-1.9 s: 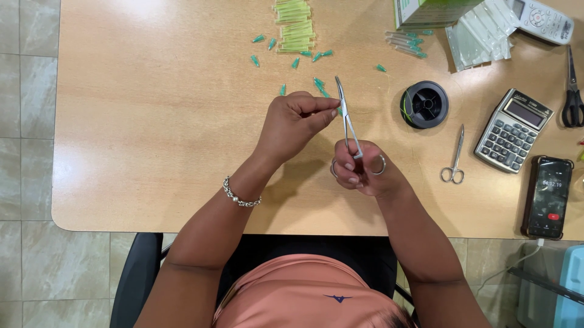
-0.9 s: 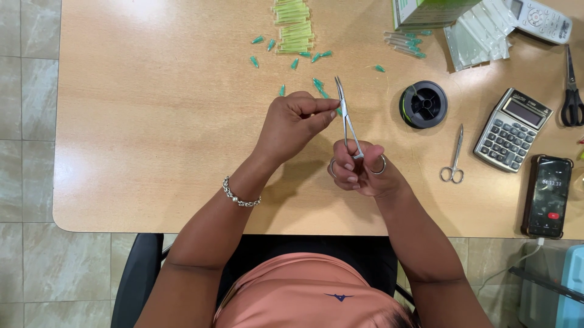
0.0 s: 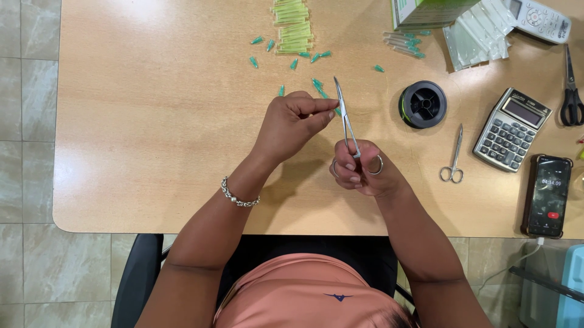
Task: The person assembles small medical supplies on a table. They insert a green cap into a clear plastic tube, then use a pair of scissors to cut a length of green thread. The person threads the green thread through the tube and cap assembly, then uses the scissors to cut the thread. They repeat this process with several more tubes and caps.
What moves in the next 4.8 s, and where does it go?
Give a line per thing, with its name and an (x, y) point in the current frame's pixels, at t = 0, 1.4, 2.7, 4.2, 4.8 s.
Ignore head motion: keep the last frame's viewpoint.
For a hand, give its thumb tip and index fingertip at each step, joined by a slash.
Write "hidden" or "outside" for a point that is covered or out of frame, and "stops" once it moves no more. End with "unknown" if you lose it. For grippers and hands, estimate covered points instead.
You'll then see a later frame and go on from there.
steel forceps: (349, 132) (348, 133) (334, 177) stops
needle with yellow-green thread: (338, 103) (338, 104) (335, 113) (346, 117) (336, 113)
left hand: (331, 115)/(336, 101) (329, 117)/(336, 102) (329, 115)/(333, 109) (332, 132)/(340, 126) (331, 111)/(334, 96)
right hand: (379, 150)/(351, 167) (370, 154)/(349, 170) (346, 135)/(353, 122) (364, 101)/(361, 103) (337, 119)/(338, 122)

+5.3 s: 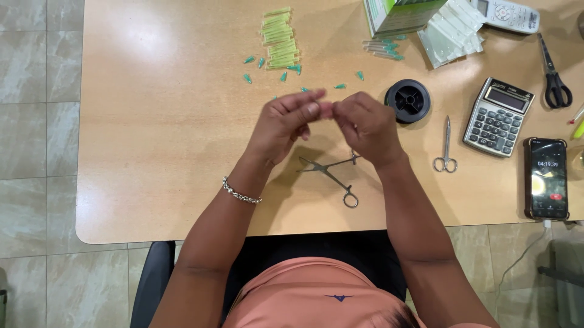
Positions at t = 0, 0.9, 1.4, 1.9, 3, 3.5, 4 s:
needle with yellow-green thread: (330, 108) (331, 107) (308, 103) (341, 125) (327, 106) (329, 104) (332, 108)
left hand: (318, 108)/(322, 92) (320, 113)/(321, 99) (299, 104)/(304, 88) (331, 134)/(338, 123) (323, 108)/(322, 89) (326, 109)/(327, 92) (322, 114)/(333, 104)
right hand: (330, 110)/(332, 111) (343, 112)/(341, 112) (340, 114)/(336, 113) (347, 108)/(342, 109) (335, 112)/(335, 116) stops

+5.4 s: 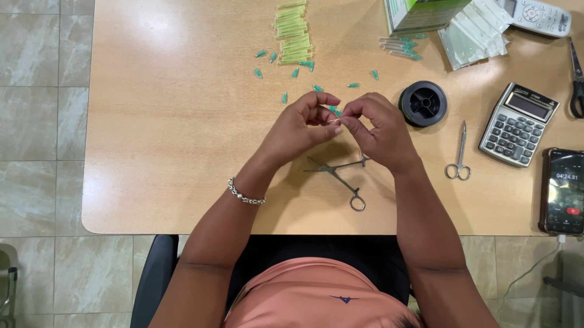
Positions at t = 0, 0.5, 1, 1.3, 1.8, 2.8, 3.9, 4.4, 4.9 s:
needle with yellow-green thread: (337, 120) (342, 113) (346, 115) (347, 114) (345, 112) (332, 118) (338, 110) stops
left hand: (338, 134)/(338, 105) (336, 116)/(340, 110) (334, 120)/(339, 116) (336, 116)/(339, 113) (334, 113)/(337, 111) (327, 121)/(333, 120) (324, 117)/(323, 107) (317, 118)/(314, 113) (330, 117)/(334, 113)
right hand: (341, 116)/(342, 116) (348, 108)/(350, 109) (326, 131)/(343, 93) (332, 127)/(344, 93) (336, 124)/(343, 99) (333, 122)/(328, 109) (345, 104)/(344, 107) stops

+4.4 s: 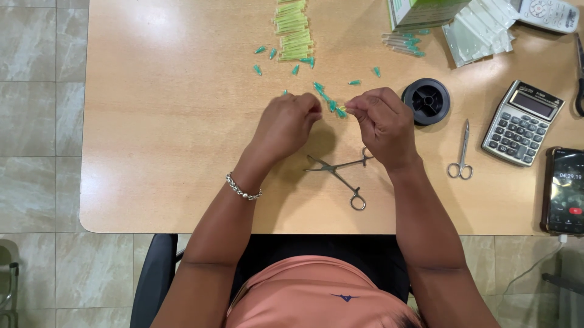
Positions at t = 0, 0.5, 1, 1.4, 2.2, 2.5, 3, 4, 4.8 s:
needle with yellow-green thread: (342, 108) (340, 112) (338, 114) (337, 116) (339, 120) (340, 112) (341, 115) (339, 125) (343, 118)
clear plastic tube: hidden (332, 113) (333, 115) (333, 117) (335, 121) (337, 113) (339, 116) (338, 126) (340, 119)
left hand: (318, 116)/(315, 111) (332, 116)/(335, 112) (334, 119)/(335, 102) (331, 119)/(331, 100) (331, 123)/(333, 105) (328, 114)/(336, 111) (334, 122)/(334, 122) (339, 128)/(338, 129) (335, 123)/(337, 122)
right hand: (348, 103)/(349, 105) (346, 106)/(347, 108) (342, 107)/(343, 109) (340, 110)/(341, 110) (334, 125)/(335, 109) (340, 116)/(343, 103) (341, 121)/(343, 110) (338, 128)/(338, 120) (342, 118)/(348, 109)

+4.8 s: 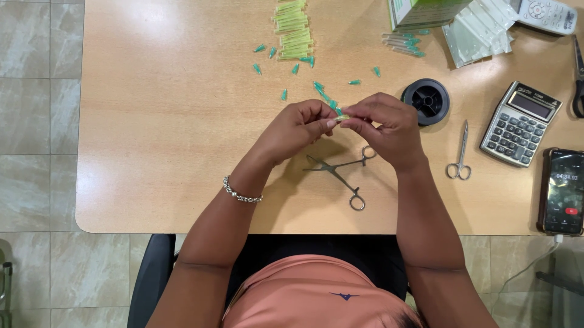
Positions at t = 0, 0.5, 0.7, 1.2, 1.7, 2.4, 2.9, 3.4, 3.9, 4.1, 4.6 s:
needle with yellow-green thread: (341, 118) (343, 112) (341, 113) (339, 109) (336, 111) hidden hidden (281, 56) hidden hidden hidden
clear plastic tube: (339, 119) (339, 114) (338, 115) (337, 111) (334, 113) (294, 73) (290, 48) (281, 56) (298, 49) hidden hidden
left hand: (334, 123)/(336, 122) (337, 125)/(335, 117) (336, 125)/(335, 117) (334, 122)/(334, 112) (335, 121)/(334, 112) (291, 72)/(296, 65) (289, 48)/(296, 41) (287, 56)/(293, 53) (297, 53)/(296, 45) (298, 61)/(300, 57) (325, 87)/(328, 81)
right hand: (341, 118)/(347, 109) (346, 109)/(351, 102) (346, 109)/(347, 103) (344, 107)/(346, 99) (340, 109)/(343, 107) (380, 91)/(379, 85) (388, 87)/(384, 81) (382, 89)/(379, 83) (379, 91)/(375, 87) (384, 92)/(380, 89) (414, 79)/(413, 76)

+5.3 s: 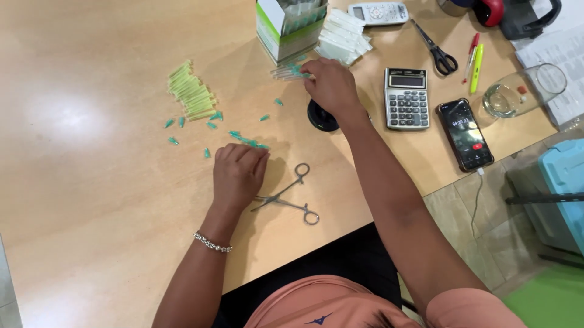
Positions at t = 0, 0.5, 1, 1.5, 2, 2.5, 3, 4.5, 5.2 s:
needle with green hub: (301, 75) (274, 135) (260, 145) (304, 101) (282, 166) stops
clear needle cap: (290, 77) (266, 137) (258, 146) (258, 153) (257, 159) (257, 164) (251, 164) stops
bunch of green needle hubs: (247, 141) (247, 141) (247, 141) (247, 141) (247, 141) (247, 141) (247, 141) (200, 142) (195, 149)
green needle hub: (265, 118) (265, 118) (265, 118) (265, 118) (265, 118) (265, 118) (265, 118) hidden (234, 112)
left hand: (267, 154)/(265, 156) (270, 149)/(256, 127) (268, 151)/(260, 149) (235, 149)/(236, 147) (259, 173)/(257, 167) (255, 162)/(254, 157) (222, 153)/(217, 140) (197, 157)/(177, 138) (226, 154)/(173, 112)
right hand: (307, 79)/(304, 70) (275, 137)/(272, 130) (269, 141)/(275, 152) (316, 99)/(313, 102) (288, 167)/(284, 164) (276, 154)/(271, 146) (279, 140)/(285, 106) (208, 159)/(196, 134) (237, 142)/(230, 110)

